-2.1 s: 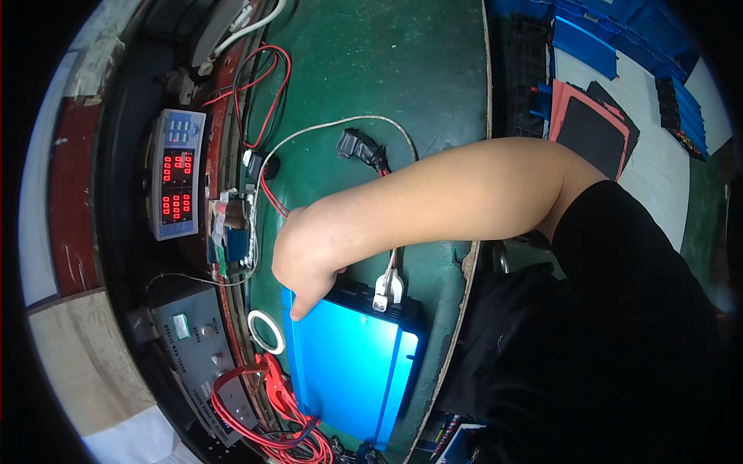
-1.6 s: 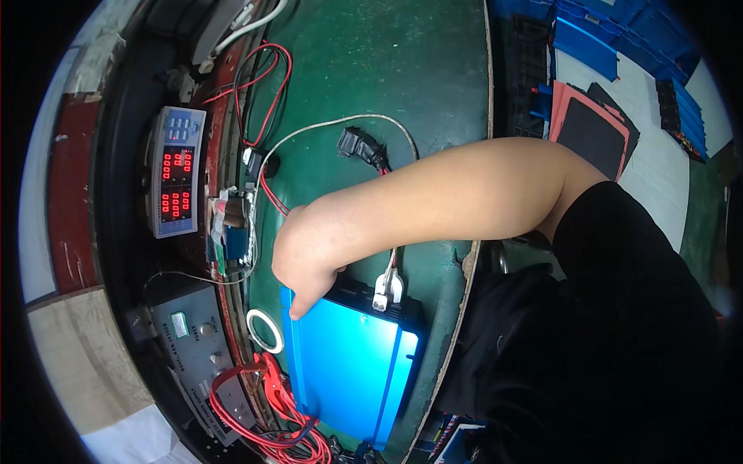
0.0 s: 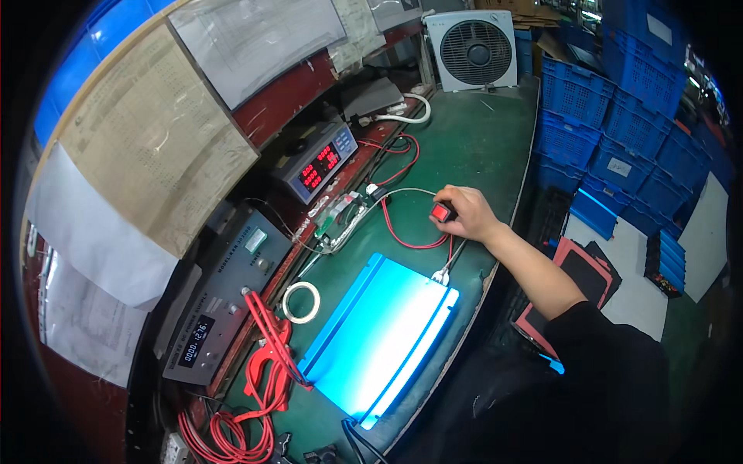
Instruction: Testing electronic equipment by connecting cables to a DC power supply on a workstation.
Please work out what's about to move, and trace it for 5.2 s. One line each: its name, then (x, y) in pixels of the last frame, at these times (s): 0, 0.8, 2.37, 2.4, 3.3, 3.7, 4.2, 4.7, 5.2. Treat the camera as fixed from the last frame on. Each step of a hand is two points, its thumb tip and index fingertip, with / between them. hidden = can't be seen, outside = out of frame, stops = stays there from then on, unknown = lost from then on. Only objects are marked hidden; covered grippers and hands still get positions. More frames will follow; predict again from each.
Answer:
right hand: (434, 218)/(440, 198) (360, 230)/(361, 214) (376, 283)/(420, 267) stops

